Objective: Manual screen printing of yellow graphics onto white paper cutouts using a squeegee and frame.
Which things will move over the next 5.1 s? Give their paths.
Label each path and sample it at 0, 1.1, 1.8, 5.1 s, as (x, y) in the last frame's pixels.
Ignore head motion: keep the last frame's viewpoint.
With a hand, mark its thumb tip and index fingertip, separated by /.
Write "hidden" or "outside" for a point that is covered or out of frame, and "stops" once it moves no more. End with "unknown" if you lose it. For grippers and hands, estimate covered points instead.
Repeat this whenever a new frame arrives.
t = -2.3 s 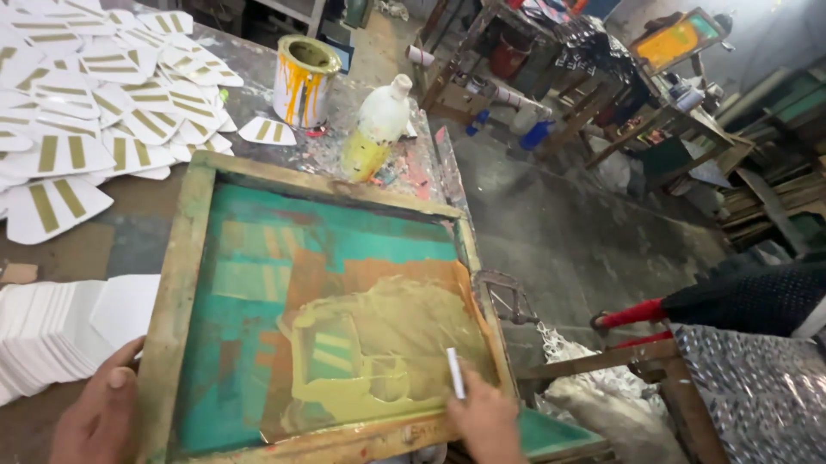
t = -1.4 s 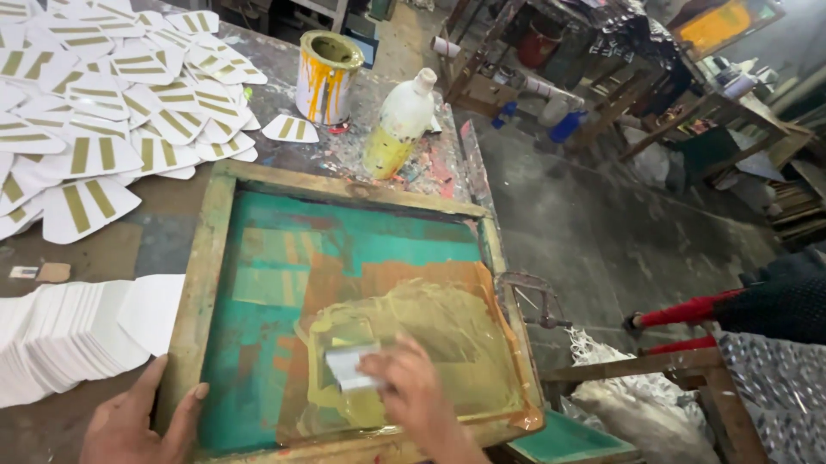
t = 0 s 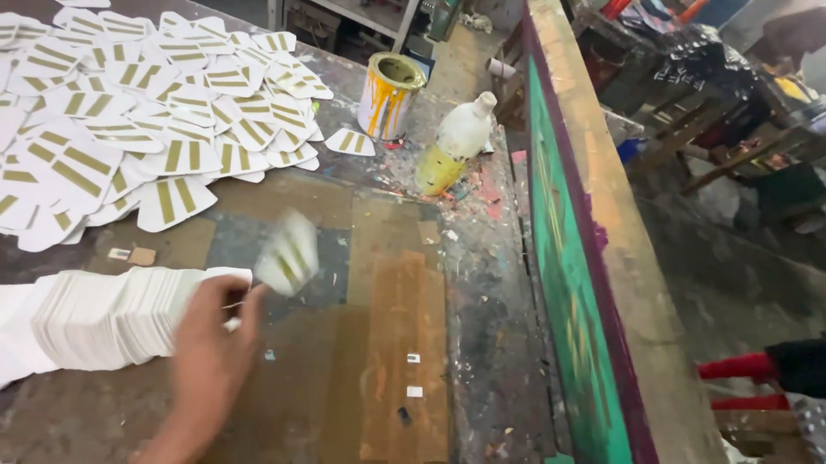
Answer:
wooden screen printing frame with green mesh: hidden (494, 294) (393, 320) (453, 287)
small squeegee: hidden (576, 414) (387, 359) (514, 407)
white paper cutout: (222, 294) (407, 365) hidden hidden
left hand: (276, 302)/(263, 293) (393, 439)/(383, 363) (249, 378)/(213, 339) (291, 390)/(303, 320)

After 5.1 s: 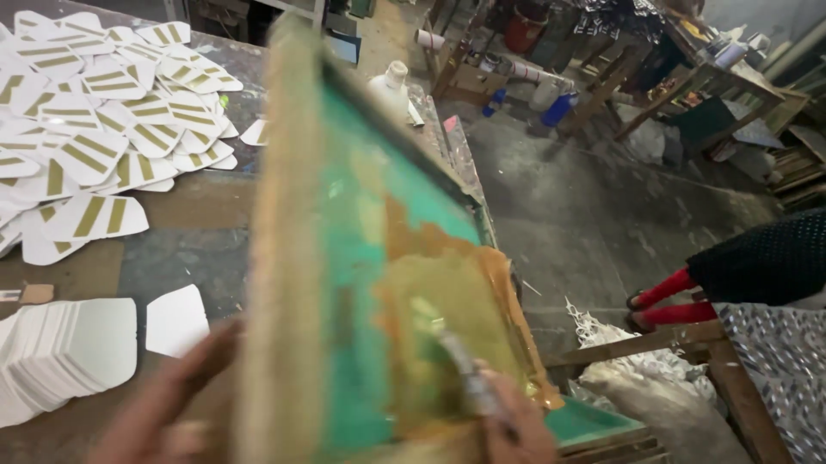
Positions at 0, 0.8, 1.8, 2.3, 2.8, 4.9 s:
wooden screen printing frame with green mesh: (381, 264) (331, 303) hidden hidden hidden hidden
small squeegee: (467, 367) (333, 406) hidden hidden hidden hidden
white paper cutout: (177, 321) (177, 321) (177, 321) (253, 333) (329, 355) outside
white paper cutout: hidden hidden hidden hidden (76, 347) (61, 334)
left hand: (203, 416)/(215, 335) (177, 406)/(128, 373) (293, 308)/(292, 299) (308, 400)/(273, 337) (348, 439)/(329, 372) (166, 376)/(100, 353)
right hand: (476, 409)/(471, 376) (357, 424)/(336, 403) unknown

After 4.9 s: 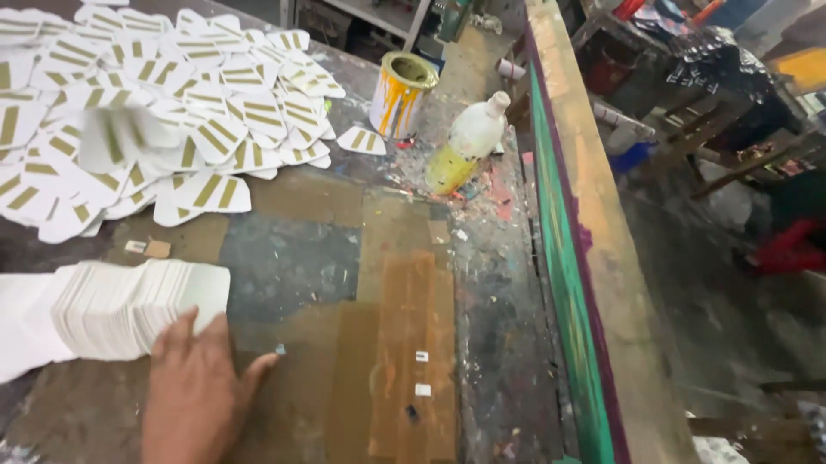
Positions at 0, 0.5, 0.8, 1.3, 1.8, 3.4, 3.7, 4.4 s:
wooden screen printing frame with green mesh: hidden hidden hidden (417, 306) (406, 319) hidden hidden (494, 283)
small squeegee: hidden hidden hidden (449, 415) (399, 361) hidden hidden (580, 413)
white paper cutout: (206, 299) (375, 349) (412, 360) hidden hidden outside outside outside
white paper cutout: hidden (222, 305) (222, 305) (222, 305) (222, 305) (225, 311) (373, 358) (415, 365)
left hand: (270, 356)/(228, 323) (411, 421)/(389, 356) outside/(422, 388) (255, 350)/(261, 314) (264, 374)/(229, 333) (288, 384)/(256, 337) (413, 452)/(388, 386) (381, 423)/(377, 356)

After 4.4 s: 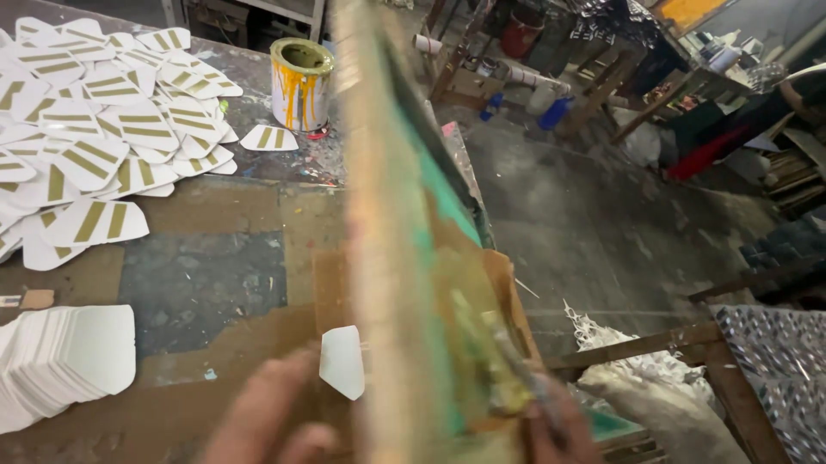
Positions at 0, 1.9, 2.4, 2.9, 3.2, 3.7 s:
wooden screen printing frame with green mesh: (419, 258) hidden hidden (478, 246) (442, 262) (337, 319)
small squeegee: (519, 367) hidden hidden (575, 372) (545, 362) (400, 425)
white paper cutout: (342, 361) (267, 207) hidden hidden hidden hidden
white paper cutout: (103, 349) (103, 349) (288, 356) (340, 352) (340, 361) hidden
left hand: (311, 429)/(301, 361) (235, 247)/(218, 245) (334, 431)/(311, 382) (390, 433)/(365, 362) (354, 446)/(333, 371) (187, 409)/(135, 380)

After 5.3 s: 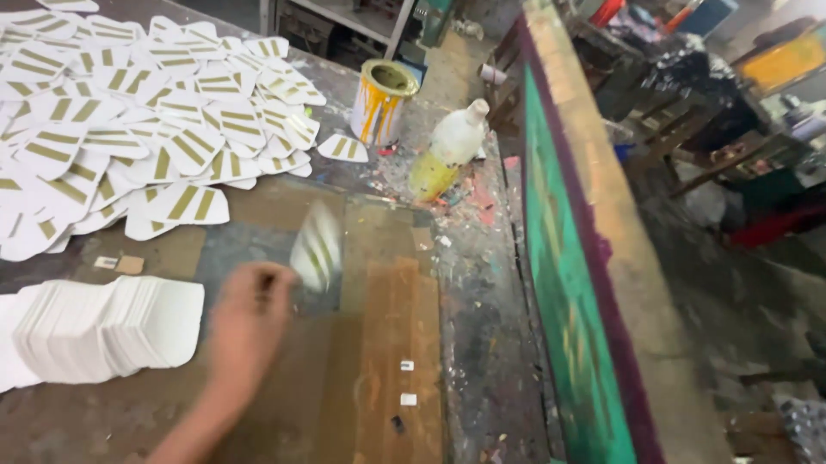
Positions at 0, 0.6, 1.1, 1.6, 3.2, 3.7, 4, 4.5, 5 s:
wooden screen printing frame with green mesh: hidden hidden (542, 278) (392, 323) hidden hidden hidden (463, 281) (388, 326)
small squeegee: hidden hidden (622, 422) (404, 444) hidden hidden hidden (533, 402) (402, 424)
white paper cutout: (174, 321) (357, 355) (389, 365) hidden (266, 220) hidden hidden hidden hidden
white paper cutout: hidden (169, 316) (169, 316) (169, 316) (169, 316) (356, 361) (375, 344) hidden hidden
left hand: (296, 293)/(287, 285) (407, 449)/(379, 380) (394, 441)/(408, 399) (239, 366)/(210, 339) (234, 285)/(231, 284) (403, 452)/(376, 395) (417, 427)/(400, 359) (356, 428)/(349, 344) (252, 388)/(212, 347)

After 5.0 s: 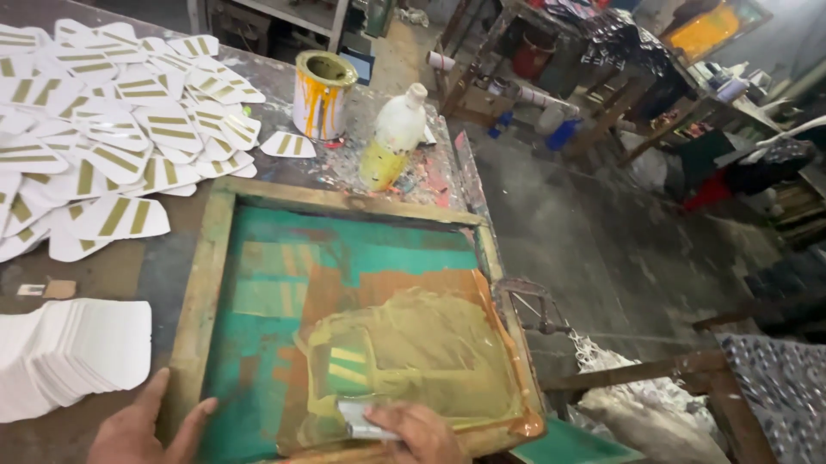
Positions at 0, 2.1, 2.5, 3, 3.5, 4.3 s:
wooden screen printing frame with green mesh: (348, 322) hidden hidden hidden (431, 259) (337, 315)
small squeegee: (368, 419) hidden hidden hidden (524, 376) (382, 375)
white paper cutout: (119, 343) (317, 354) (147, 336) (335, 344) (356, 358) hidden
left hand: (208, 405)/(159, 368) (366, 426)/(341, 374) (208, 353)/(206, 341) (378, 421)/(356, 352) (330, 429)/(314, 354) (138, 395)/(161, 357)

